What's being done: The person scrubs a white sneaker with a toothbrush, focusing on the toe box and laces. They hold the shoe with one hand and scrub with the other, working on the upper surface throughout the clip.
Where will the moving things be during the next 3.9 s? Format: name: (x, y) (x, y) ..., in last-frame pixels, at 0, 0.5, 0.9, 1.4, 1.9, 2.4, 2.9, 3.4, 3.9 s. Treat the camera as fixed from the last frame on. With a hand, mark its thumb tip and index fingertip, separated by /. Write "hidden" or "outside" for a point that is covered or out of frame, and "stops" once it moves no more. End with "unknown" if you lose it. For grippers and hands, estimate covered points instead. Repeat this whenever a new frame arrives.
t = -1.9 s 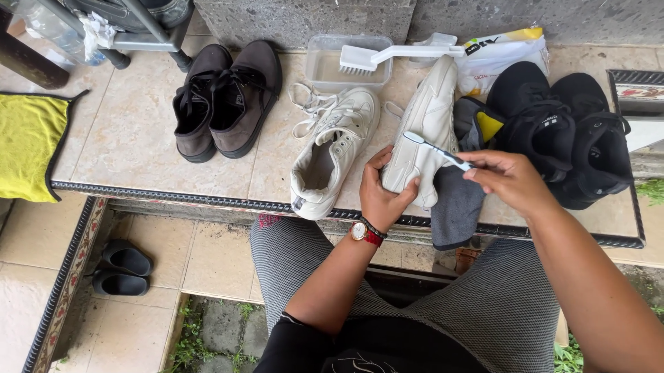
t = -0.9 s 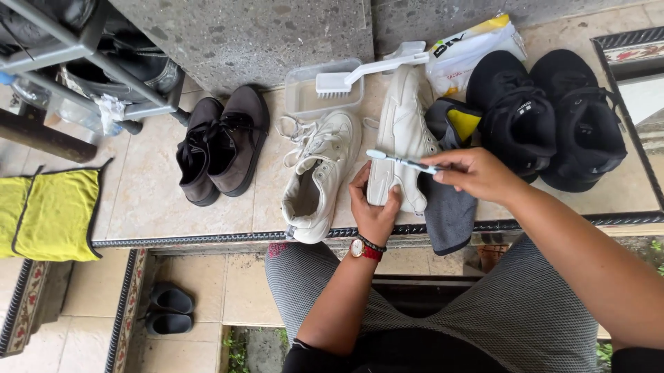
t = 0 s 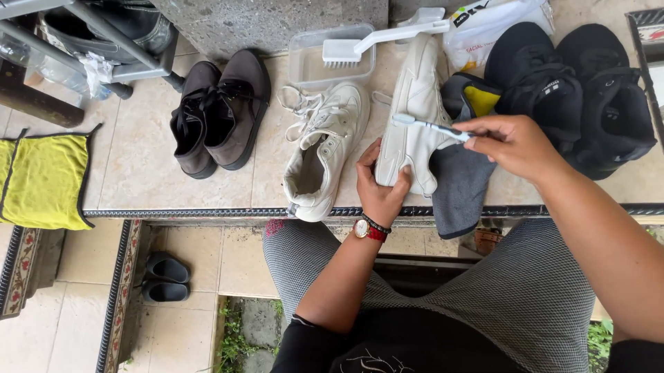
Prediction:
white and blue toothbrush: (441, 128) (435, 125) (441, 135) (426, 139) (429, 160) (435, 151) (424, 161) (435, 159) (426, 158)
left hand: (406, 170)/(379, 151) (407, 168)/(375, 151) (401, 167)/(380, 144) (402, 172)/(380, 128) stops
right hand: (467, 144)/(454, 124) (457, 145)/(448, 124) (462, 161)/(447, 133) (450, 151)/(438, 135) (452, 168)/(439, 157) (460, 160)/(445, 145) (447, 166)/(433, 155) (458, 164)/(443, 152) (449, 167)/(435, 154)

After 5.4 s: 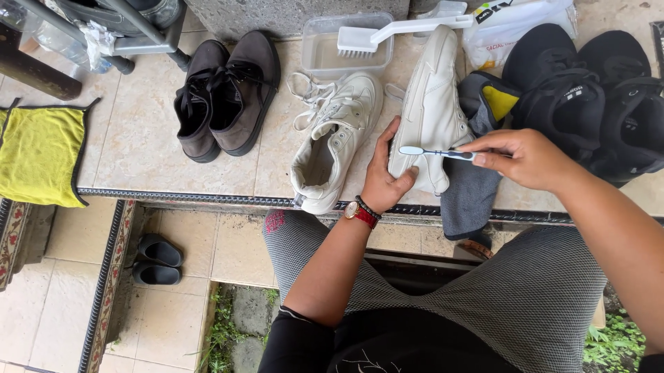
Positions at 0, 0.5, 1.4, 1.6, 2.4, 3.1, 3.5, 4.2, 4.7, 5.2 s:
white and blue toothbrush: (449, 154) (447, 156) (497, 94) (474, 104) (397, 121) (412, 96) (398, 117) (412, 85) (401, 155) (414, 119)
right hand: (474, 160)/(460, 149) (472, 164)/(457, 151) (486, 129)/(504, 99) (473, 130)/(484, 106) (410, 134)/(415, 129) (410, 123)/(419, 129) (399, 134)/(410, 126) (409, 104)/(424, 98) (405, 160)/(407, 152) (409, 135)/(415, 128)

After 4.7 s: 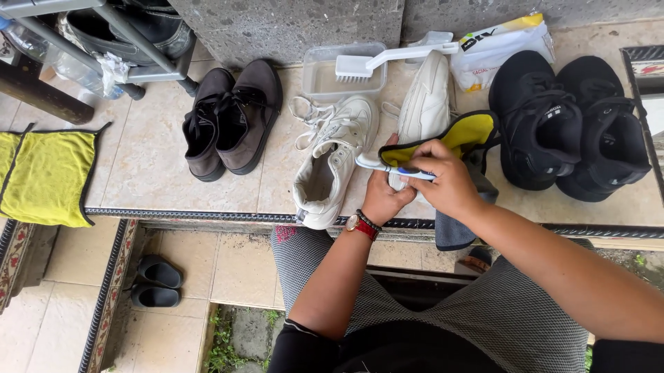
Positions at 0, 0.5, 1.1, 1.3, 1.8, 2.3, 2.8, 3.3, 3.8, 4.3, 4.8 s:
white and blue toothbrush: (397, 170) (408, 136) (418, 99) (399, 138) (417, 64) (410, 135) (441, 88) (477, 67) (475, 82) (451, 83) (447, 64)
white sneaker: (423, 120) (422, 120) (418, 133) (421, 122) (420, 130) (421, 127) (417, 134) (416, 123) (410, 136) (409, 133) (404, 130)
gray and yellow cloth: (465, 174) (462, 174) (458, 179) (462, 175) (459, 171) (460, 183) (456, 173) (458, 161) (455, 165) (451, 172) (451, 172)
left hand: (414, 187)/(393, 139) (415, 184)/(394, 142) (413, 183)/(392, 138) (415, 184)/(393, 141) (412, 181)/(391, 138) (412, 183)/(392, 138) (411, 182)/(386, 140) (432, 183)/(392, 152) (394, 159)/(385, 142) (435, 161)/(405, 112) (414, 167)/(405, 129)
right hand: (401, 175)/(403, 167) (405, 151)/(410, 145) (419, 114)/(425, 113) (402, 146)/(408, 138) (417, 83)/(424, 79) (413, 152)/(419, 146) (439, 112)/(447, 110) (461, 92)/(462, 94) (463, 114)/(472, 112) (462, 102)/(461, 87) (465, 86)/(474, 76)

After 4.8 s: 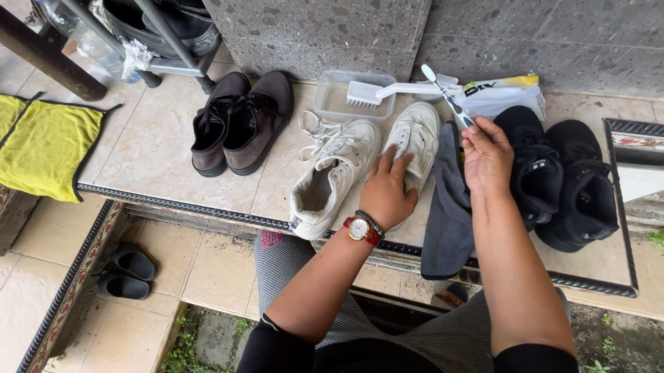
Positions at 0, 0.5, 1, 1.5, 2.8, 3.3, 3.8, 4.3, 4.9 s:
white and blue toothbrush: (454, 105) (471, 109) (458, 117) (450, 121) (458, 117) (463, 121) (456, 123) (462, 116) (456, 121)
left hand: (413, 193)/(409, 157) (410, 191)/(409, 154) (411, 191)/(408, 155) (410, 193)/(407, 154) (412, 191)/(409, 153) (414, 188)/(409, 153) (414, 182)/(407, 154) stops
right hand: (469, 128)/(478, 120) (503, 104)/(489, 107) (491, 113)/(485, 116) (482, 114)/(477, 118) (490, 110)/(488, 111) (500, 114)/(496, 117) (489, 113)/(487, 116) (501, 110)/(492, 116) (476, 112)/(484, 113)

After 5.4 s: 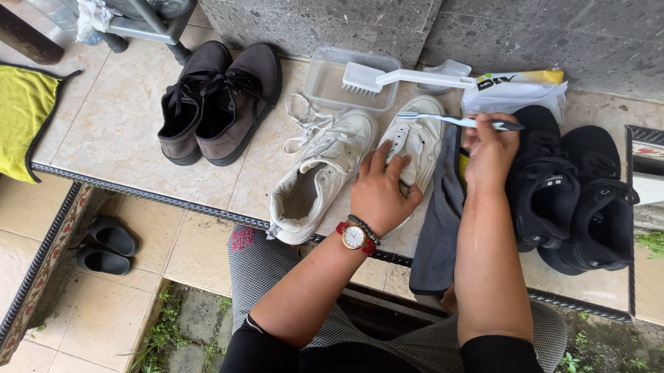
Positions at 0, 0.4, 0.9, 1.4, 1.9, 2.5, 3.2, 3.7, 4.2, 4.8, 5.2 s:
white and blue toothbrush: (461, 121) (470, 124) (482, 127) (482, 120) (480, 126) (472, 126) (475, 121) (481, 125) (465, 133) (464, 136) (472, 133)
left hand: (412, 190)/(404, 161) (412, 190)/(404, 161) (411, 189)/(404, 161) (411, 190)/(403, 161) (411, 190)/(403, 162) (411, 190)/(403, 161) (410, 189)/(403, 161) (407, 178)/(396, 156) (390, 178)/(396, 174) (395, 166)/(404, 169) (394, 170)/(405, 166)
right hand: (486, 114)/(495, 116) (494, 117)/(506, 120) (506, 122)/(518, 125) (503, 119)/(514, 121) (496, 120)/(507, 122) (495, 121)/(504, 124) (496, 118)/(504, 120) (511, 122)/(515, 127) (494, 124)/(500, 127) (491, 123)/(496, 127) (501, 125)/(508, 128)

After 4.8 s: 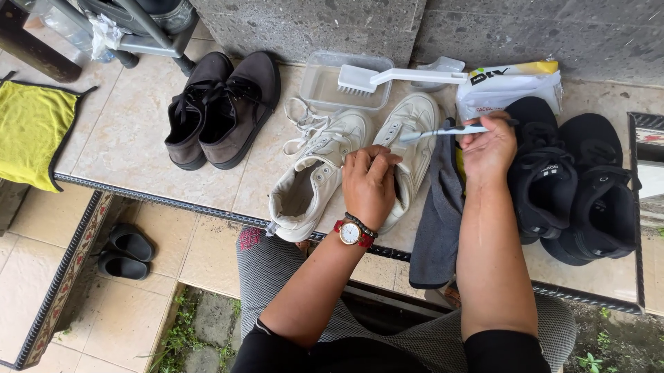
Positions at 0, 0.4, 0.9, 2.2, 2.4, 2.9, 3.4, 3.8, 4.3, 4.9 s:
white and blue toothbrush: (460, 131) (468, 126) (471, 122) (467, 161) (462, 152) (473, 169) (467, 164) (469, 160) (472, 158) (463, 177)
left hand: (388, 162)/(396, 164) (387, 166)/(397, 161) (387, 163)/(393, 161) (389, 168)/(396, 162) (389, 169)/(394, 163) (389, 170)/(393, 163) (390, 170)/(394, 162) (391, 170)/(395, 163) (383, 165)/(386, 157) (394, 168)/(388, 151)
right hand: (486, 116)/(492, 119) (496, 117)/(503, 119) (499, 116)/(504, 120) (484, 168)/(488, 165) (478, 157)/(481, 155) (489, 175)/(495, 173) (480, 171)/(488, 167) (482, 166)/(489, 162) (486, 161)/(491, 159) (475, 190)/(483, 186)

